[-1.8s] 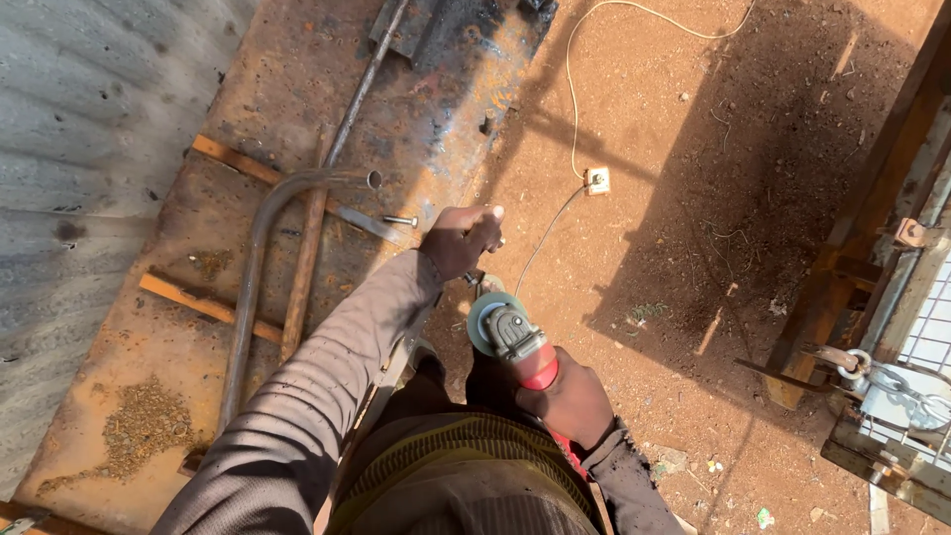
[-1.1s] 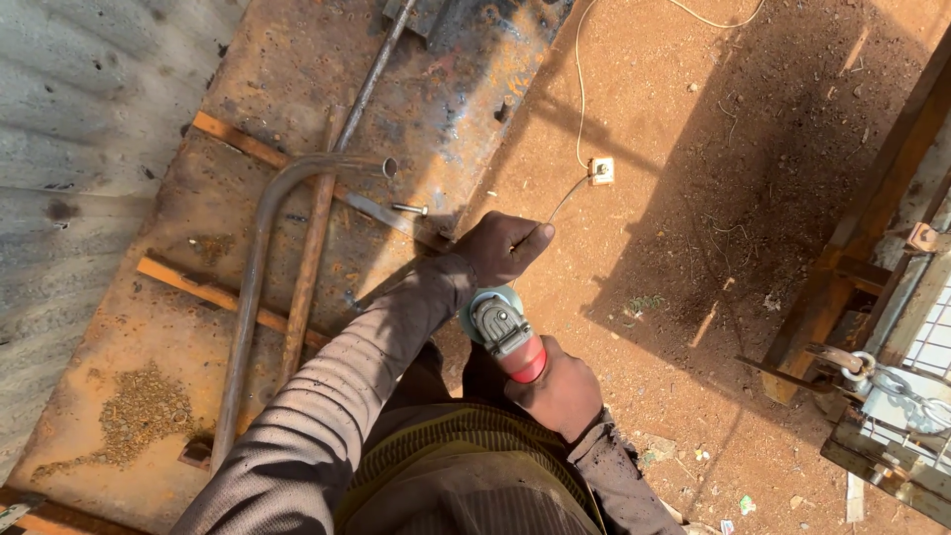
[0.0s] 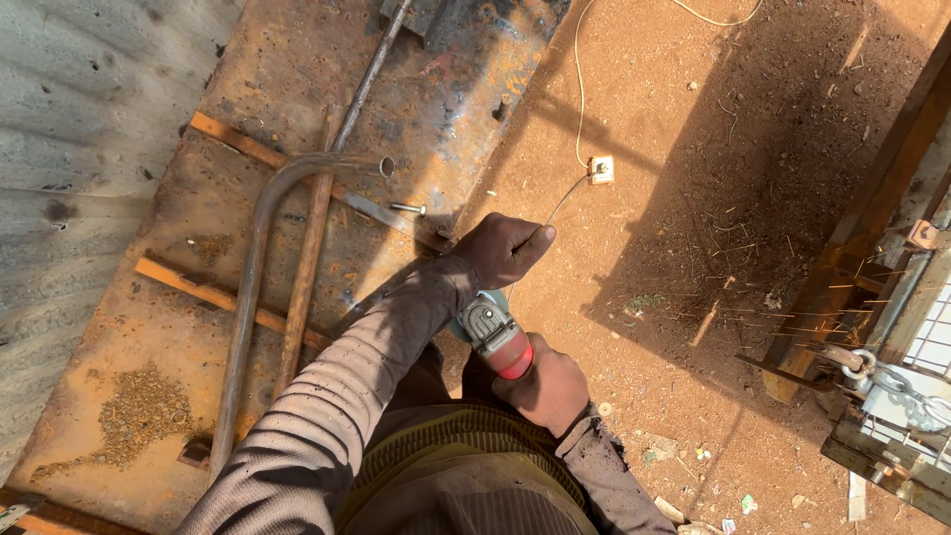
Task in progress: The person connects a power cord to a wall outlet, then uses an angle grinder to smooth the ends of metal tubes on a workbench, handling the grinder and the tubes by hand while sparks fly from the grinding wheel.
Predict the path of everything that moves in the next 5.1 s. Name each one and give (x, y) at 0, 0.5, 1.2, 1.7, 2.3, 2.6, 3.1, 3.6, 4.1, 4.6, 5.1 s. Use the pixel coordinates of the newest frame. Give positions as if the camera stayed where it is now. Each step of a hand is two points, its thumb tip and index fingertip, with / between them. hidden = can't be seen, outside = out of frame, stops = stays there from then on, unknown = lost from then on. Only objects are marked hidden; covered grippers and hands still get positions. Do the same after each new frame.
red angle grinder: (510, 357) (508, 354) (508, 352) (516, 352) (521, 350) (518, 348) (518, 347) (526, 347) (530, 346) (536, 345) (539, 341)
right hand: (497, 387)/(520, 345) (496, 385)/(518, 344) (497, 384)/(519, 343) (506, 384)/(520, 342) (510, 382)/(526, 342) (507, 381)/(522, 338) (508, 382)/(523, 341) (514, 378)/(528, 344) (518, 379)/(532, 341) (521, 376)/(535, 341) (519, 365)/(535, 334)

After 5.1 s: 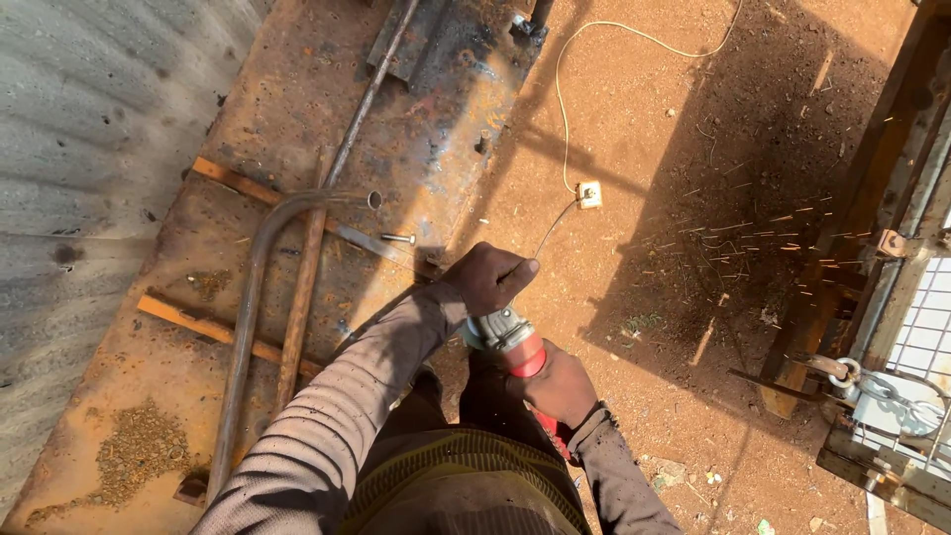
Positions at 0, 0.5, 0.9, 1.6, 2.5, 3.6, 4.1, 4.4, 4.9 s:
red angle grinder: (528, 361) (528, 371) (521, 369) (529, 383) (521, 385) (542, 370) (549, 388) (522, 389) (501, 387)
metal pliers gripping a bolt: hidden hidden (456, 283) (448, 298) (450, 295) (453, 271) (464, 264) hidden hidden
left hand: (535, 267)/(505, 287) (519, 256)/(496, 277) (456, 242)/(459, 271) (445, 280)/(456, 295) (439, 278)/(452, 295) (453, 190)/(461, 213) (485, 190)/(474, 213) (532, 216)/(518, 244) (531, 211)/(517, 237)
right hand: (509, 386)/(524, 355) (510, 399)/(520, 365) (503, 395)/(507, 367) (512, 382)/(512, 366) (502, 387)/(498, 370) (516, 381)/(535, 360) (526, 408)/(543, 380) (507, 416)/(525, 377) (489, 412)/(504, 373)

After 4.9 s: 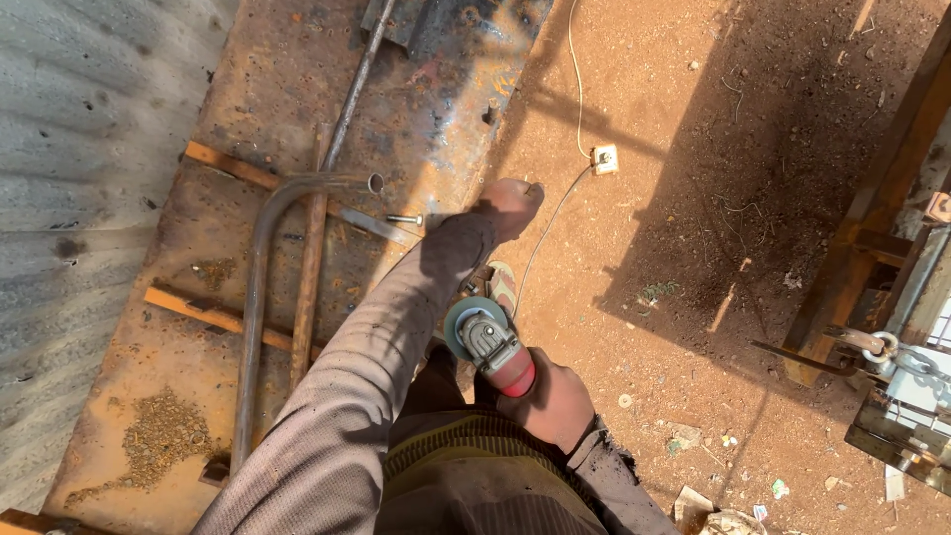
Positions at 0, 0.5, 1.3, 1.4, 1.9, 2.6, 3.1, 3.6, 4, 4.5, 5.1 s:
red angle grinder: (514, 374) (513, 369) (514, 365) (511, 365) (514, 362) (517, 356) (520, 355) (514, 355) (529, 351) (545, 348) (526, 359)
right hand: (503, 402)/(516, 360) (502, 393)/(518, 360) (507, 394)/(523, 358) (503, 392)/(521, 359) (507, 392)/(525, 354) (512, 393)/(532, 352) (514, 391)/(535, 350) (509, 391)/(530, 350) (524, 386)/(541, 349) (537, 380)/(558, 349) (514, 391)/(529, 354)

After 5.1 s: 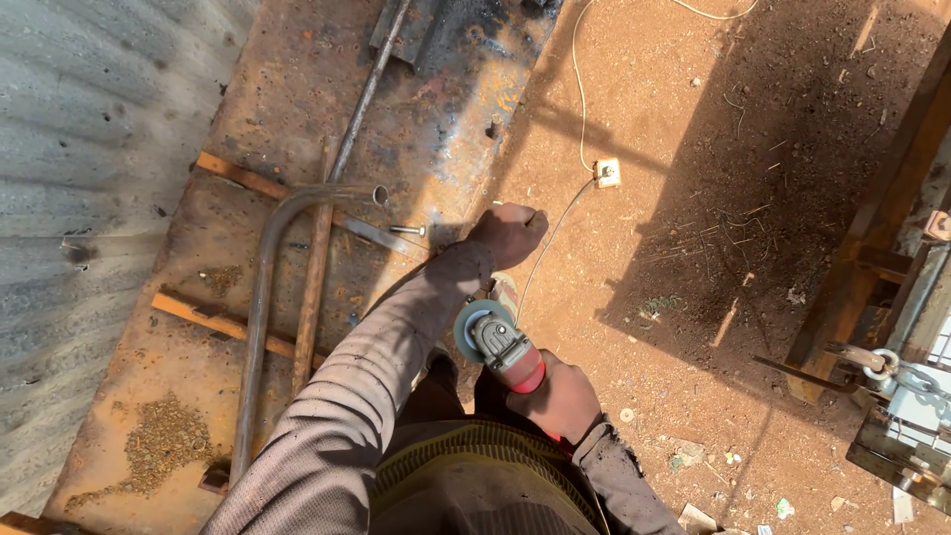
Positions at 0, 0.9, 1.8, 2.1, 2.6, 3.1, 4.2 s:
red angle grinder: (525, 372) (532, 392) (508, 385) (521, 377) (565, 406) (581, 400) (624, 388)
metal pliers gripping a bolt: hidden (481, 271) hidden hidden (455, 285) (449, 305) (450, 289)
left hand: (545, 216)/(530, 238) (499, 250)/(502, 232) (507, 272)/(484, 283) (495, 274)/(463, 290) (431, 205)/(443, 226) (408, 237)/(415, 252) (410, 255)/(420, 256)
right hand: (511, 403)/(528, 367) (515, 393)/(512, 381) (499, 418)/(525, 379) (504, 399)/(523, 372) (544, 400)/(547, 388) (555, 409)/(568, 389) (595, 394)/(610, 374)

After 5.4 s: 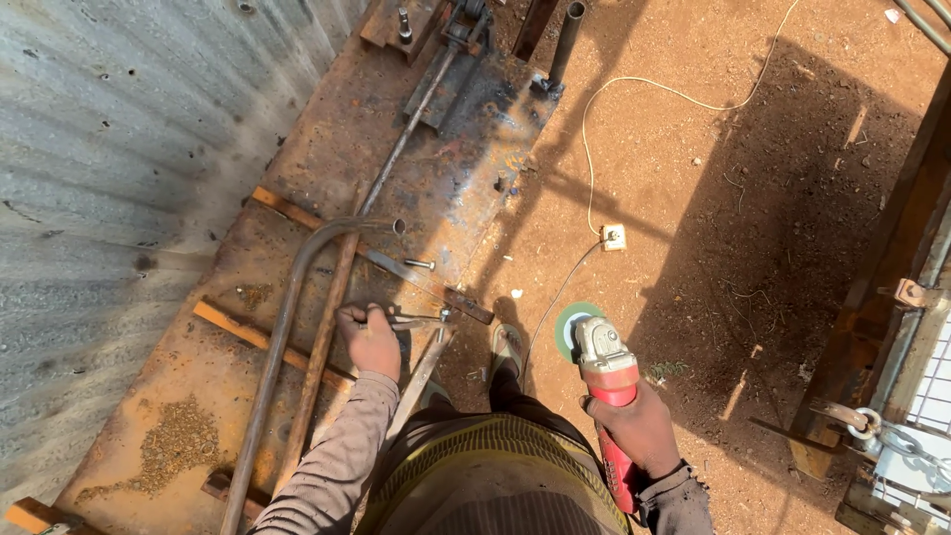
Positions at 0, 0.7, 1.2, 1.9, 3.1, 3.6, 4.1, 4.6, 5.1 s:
red angle grinder: (614, 398) (587, 404) (533, 373) (524, 408) (505, 385) (558, 427) (551, 437) (534, 444) (532, 435)
metal pliers gripping a bolt: (407, 318) (422, 318) (426, 314) (425, 327) (418, 327) (410, 324) (391, 344) (406, 336) (415, 339)
left hand: (373, 306)/(365, 313) (363, 286)/(383, 293) (385, 272)/(381, 288) (380, 277)/(383, 282) (379, 283)/(376, 287) (342, 279)/(364, 287) (370, 328)/(348, 332) (352, 315)/(360, 321) (352, 331)/(360, 344)
right hand: (588, 403)/(603, 385) (562, 418)/(579, 390) (512, 388)/(534, 360) (504, 425)/(528, 394) (482, 398)/(502, 370) (548, 417)/(544, 396) (544, 425)/(536, 407) (517, 444)/(523, 415) (513, 440)/(521, 399)

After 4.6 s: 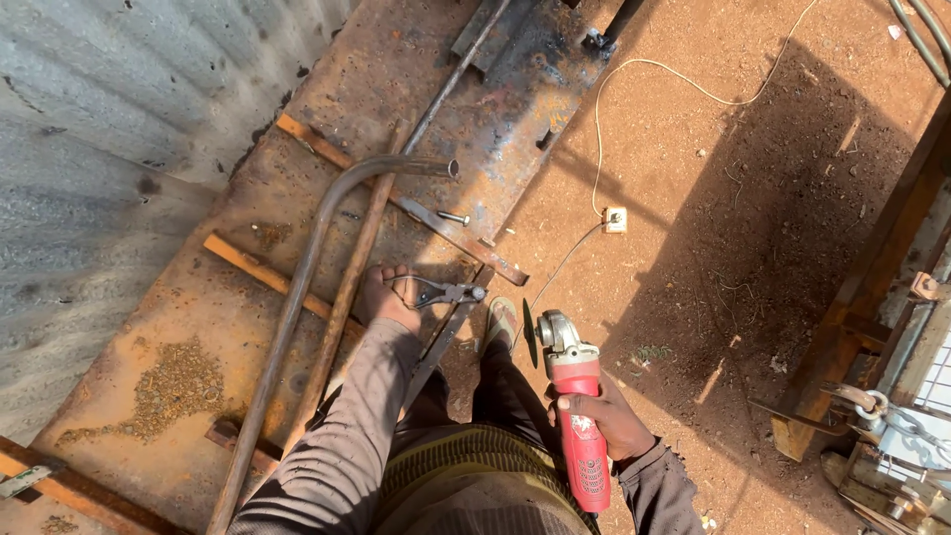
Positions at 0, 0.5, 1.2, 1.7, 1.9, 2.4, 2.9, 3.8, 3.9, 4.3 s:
red angle grinder: (576, 404) (569, 397) (552, 382) (548, 370) stops
left hand: (376, 265)/(385, 272) (376, 282)/(385, 296) (382, 282)/(391, 284) (383, 282)/(394, 285) (385, 284)/(396, 287) (382, 284)/(391, 288) (381, 285)/(390, 287) (389, 285)/(394, 292) stops
right hand: (562, 403)/(563, 376) (552, 400)/(556, 360) (532, 385)/(542, 358) (531, 373)/(541, 346) stops

